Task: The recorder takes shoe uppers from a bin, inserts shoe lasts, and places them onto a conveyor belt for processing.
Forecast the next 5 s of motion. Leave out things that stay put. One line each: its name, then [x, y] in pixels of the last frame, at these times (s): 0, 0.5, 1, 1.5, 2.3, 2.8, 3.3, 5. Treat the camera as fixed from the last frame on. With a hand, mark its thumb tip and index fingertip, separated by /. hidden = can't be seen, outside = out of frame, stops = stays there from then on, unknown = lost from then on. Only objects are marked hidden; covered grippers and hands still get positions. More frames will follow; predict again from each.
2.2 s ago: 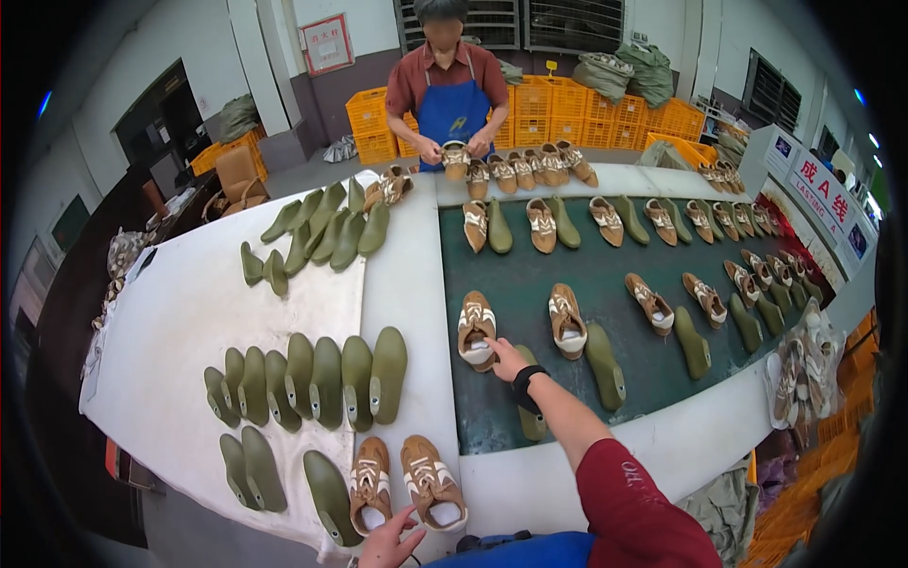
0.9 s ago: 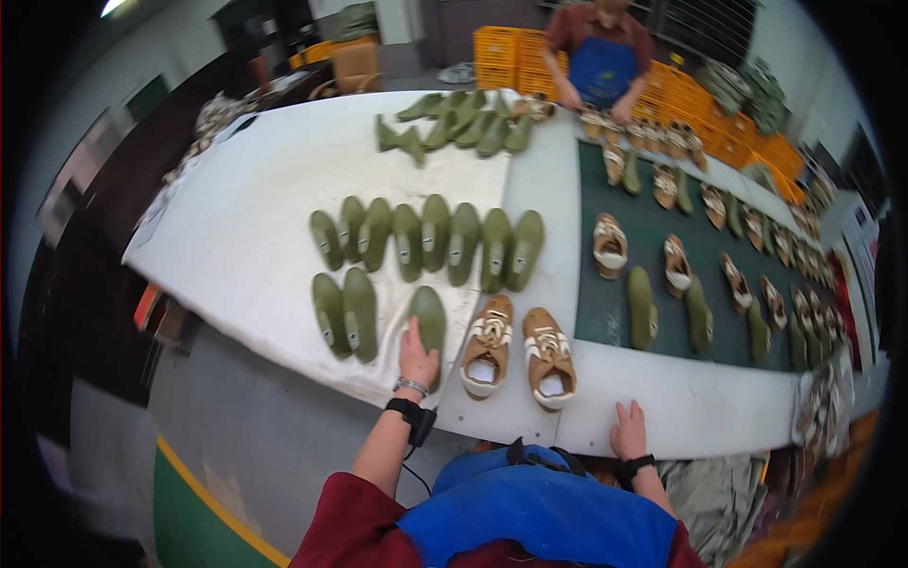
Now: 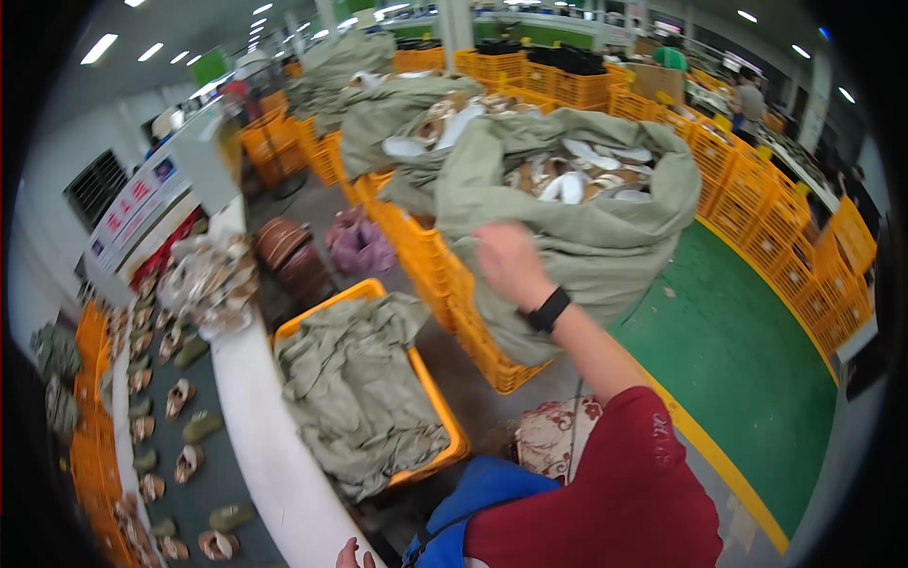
grey-green woven sack of shoe uppers: [567, 227] [564, 218] [559, 218] [567, 211] [571, 230] [574, 254] [569, 229] [542, 226]
brown and white shoe upper: hidden hidden hidden hidden [609, 200] [609, 200] [609, 200] [588, 192]
left hand: [368, 553]/[352, 539] [389, 445]/[386, 424] [392, 389]/[392, 357] [478, 229]/[485, 189] [459, 239]/[473, 254] [473, 336]/[479, 326] [471, 308]/[458, 302] [465, 302]/[465, 287]
right hand: [487, 253]/[484, 246] [593, 256]/[599, 254] [479, 280]/[478, 275] [488, 373]/[501, 353] [648, 317]/[659, 315] [581, 371]/[595, 353] [566, 286]/[569, 274] [585, 162]/[602, 139]

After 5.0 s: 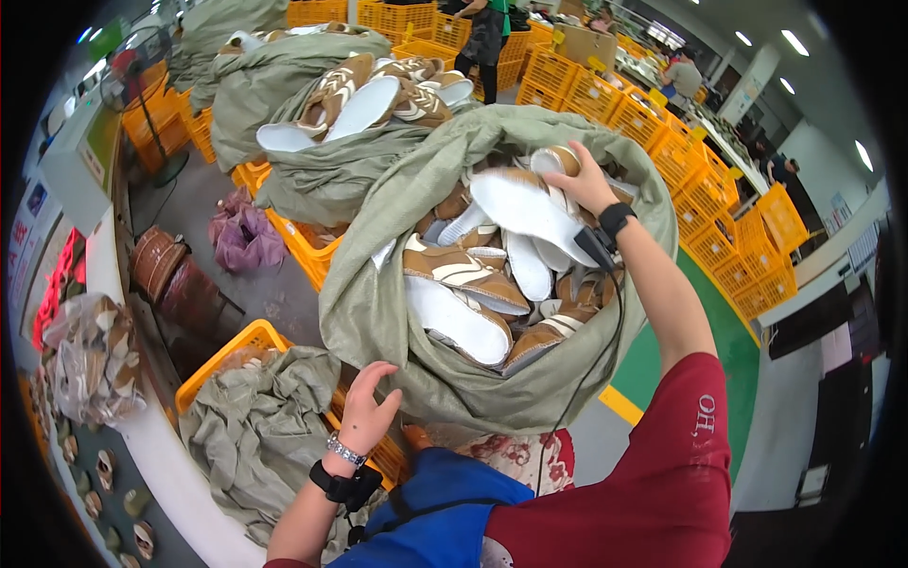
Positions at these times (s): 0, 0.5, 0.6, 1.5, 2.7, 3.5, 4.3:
brown and white shoe upper: [532, 199] [570, 174] [564, 174] [558, 204] hidden hidden hidden
stack of brown shoe uppers: hidden hidden hidden hidden [571, 219] [355, 373] [365, 387]
left hand: [394, 393]/[389, 370] [402, 395]/[400, 372] [406, 395]/[404, 372] [384, 404]/[386, 387] [435, 403]/[427, 362] [323, 353]/[311, 325] [364, 410]/[349, 377]
right hand: [547, 176]/[568, 142] [618, 159]/[618, 145] [616, 173]/[619, 155] [655, 218]/[667, 196] [594, 251]/[578, 239] [625, 235]/[613, 227] [587, 251]/[593, 234]

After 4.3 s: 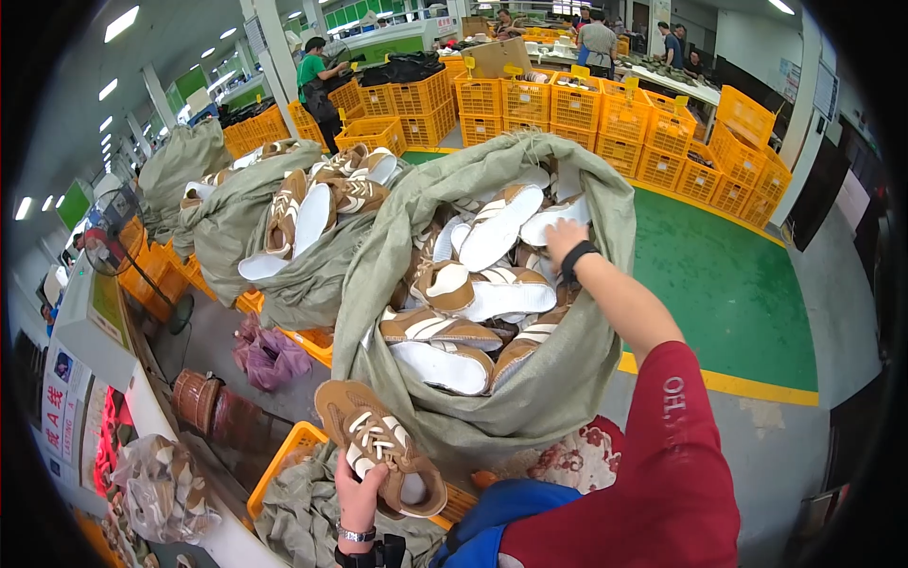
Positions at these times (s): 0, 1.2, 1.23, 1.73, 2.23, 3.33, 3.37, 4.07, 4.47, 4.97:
stack of brown shoe uppers: [380, 446] [336, 493] [338, 495] [329, 507] [380, 496] [353, 496] [351, 497] [343, 517] [347, 512] [336, 512]
brown and white shoe upper: [553, 222] [501, 267] [476, 281] [465, 285] stops
brown and white shoe upper: hidden hidden hidden [555, 231] [405, 483] hidden hidden hidden hidden hidden
brown and white shoe upper: hidden hidden hidden hidden hidden [479, 199] [478, 170] [493, 240] [468, 255] [350, 484]
left hand: [383, 464]/[366, 441] [348, 514]/[321, 493] [349, 515]/[322, 494] [338, 527]/[311, 503] [357, 511]/[361, 483] [345, 511]/[309, 491] [342, 512]/[313, 491] [335, 534]/[317, 509] [341, 529]/[323, 508] [336, 516]/[309, 502]
right hand: [548, 255]/[548, 238] [503, 227]/[511, 212] [494, 249]/[501, 230] [567, 237]/[561, 222] [429, 488]/[410, 472] [515, 192]/[527, 178] [512, 182]/[530, 169] [514, 246]/[527, 247] [526, 293]/[494, 269] [441, 510]/[402, 486]

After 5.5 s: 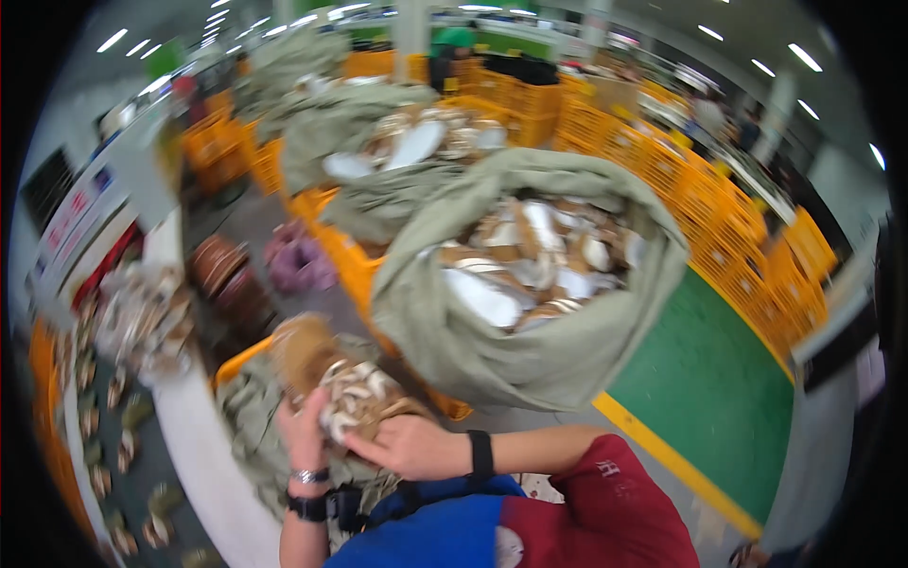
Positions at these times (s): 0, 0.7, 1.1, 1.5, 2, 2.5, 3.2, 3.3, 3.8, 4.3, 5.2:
stack of brown shoe uppers: [345, 390] [285, 418] [286, 459] [281, 525] [277, 505] [297, 456] [312, 446] [315, 451] outside outside outside
brown and white shoe upper: hidden [648, 226] [598, 251] [493, 233] [551, 215] [551, 215] [551, 215] hidden hidden hidden hidden
brown and white shoe upper: hidden hidden hidden hidden [596, 245] [595, 227] [567, 202] [573, 198] [269, 539] [271, 557] hidden
left hand: [319, 390]/[312, 375] [245, 412]/[239, 393] [247, 459]/[238, 436] [247, 534]/[233, 512] [247, 510]/[238, 501] [270, 458]/[267, 450] [284, 440]/[265, 426] [286, 440]/[268, 422] outside outside unknown
right hand: [377, 456]/[349, 434] [671, 223]/[678, 211] [656, 190]/[644, 173] [559, 182]/[555, 167] [550, 254]/[550, 238] [579, 268]/[578, 260] [586, 257]/[598, 246] [598, 255]/[587, 239] [345, 546]/[334, 532] [309, 555]/[301, 547] unknown

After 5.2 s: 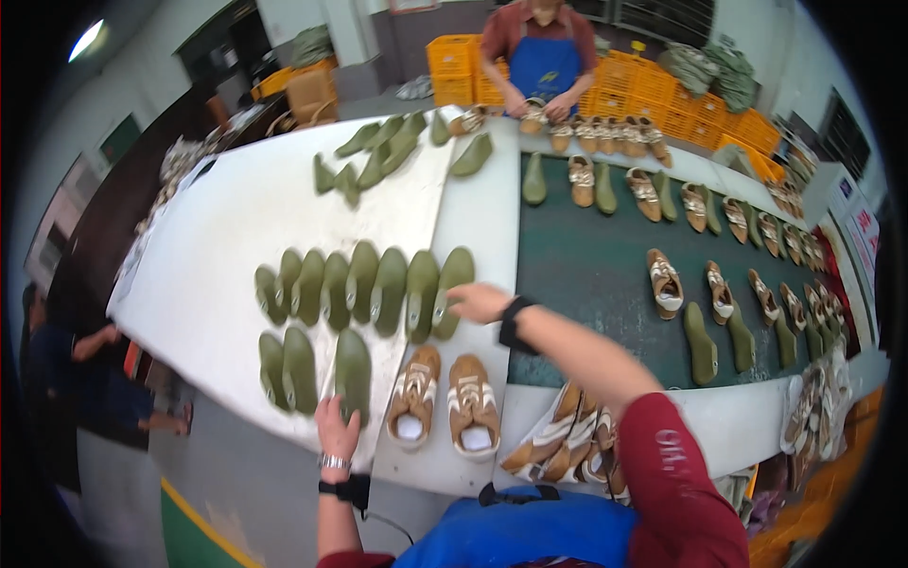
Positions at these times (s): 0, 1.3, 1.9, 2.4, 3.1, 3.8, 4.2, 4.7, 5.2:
green shoe last: [453, 291] [656, 309] stops
green shoe last: [352, 376] [341, 390] [394, 338] [452, 305] [539, 308] [596, 310] stops
brown and white shoe upper: hidden [662, 453] [662, 453] [662, 453] [653, 460] [679, 389] [678, 400] [692, 426] [698, 427]
left hand: [354, 416]/[337, 396] [330, 398]/[332, 383] [380, 313]/[384, 327] [445, 265]/[435, 262] [548, 317]/[542, 287] [646, 421]/[653, 393] [646, 420]/[647, 414] [676, 425]/[681, 408] [667, 436]/[682, 428]
right hand: [454, 309]/[448, 297] [660, 343]/[659, 325] [715, 428]/[718, 412] [695, 468]/[701, 456] [640, 500]/[667, 473] [664, 435]/[679, 417] [653, 427]/[659, 415] [653, 446]/[653, 456] [679, 448]/[697, 441]

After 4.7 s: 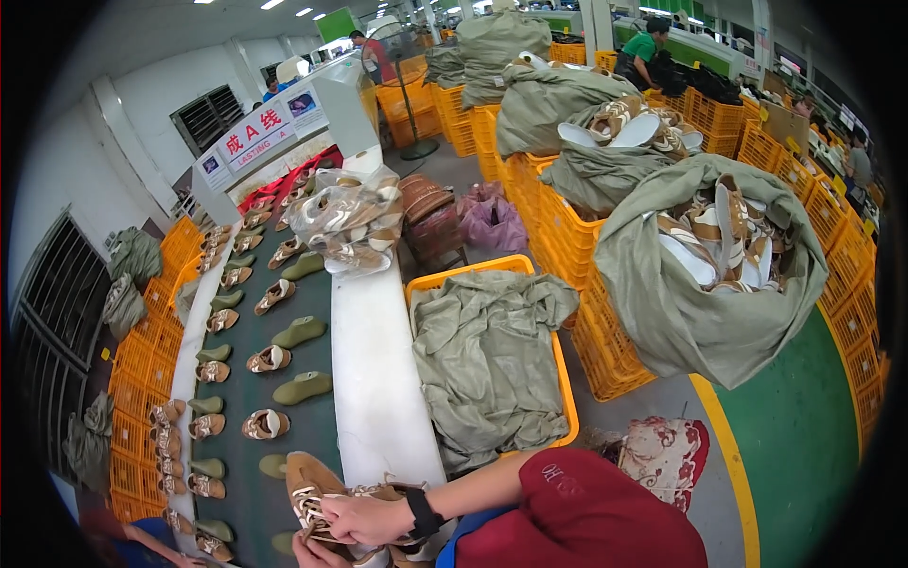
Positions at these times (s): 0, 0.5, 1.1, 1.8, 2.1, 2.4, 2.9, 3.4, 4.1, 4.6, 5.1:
brown and white shoe upper: [384, 496] [384, 496] [384, 496] [384, 496] [384, 496] [384, 496] [383, 489] [340, 543] outside outside outside
brown and white shoe upper: [321, 504] [304, 525] [294, 567] [247, 504] [262, 489] [250, 486] stops
left hand: [313, 538]/[303, 529] [320, 551]/[309, 539] outside outside outside outside outside [378, 551]/[339, 548] outside outside outside
right hand: [346, 537]/[355, 535] [327, 536]/[314, 525] [341, 543]/[313, 527] [291, 497]/[282, 487] [290, 485]/[276, 477] [288, 479]/[278, 477] [396, 483]/[374, 469] [373, 521]/[357, 515] [356, 566]/[330, 565] outside/[324, 565] [350, 556]/[327, 544]

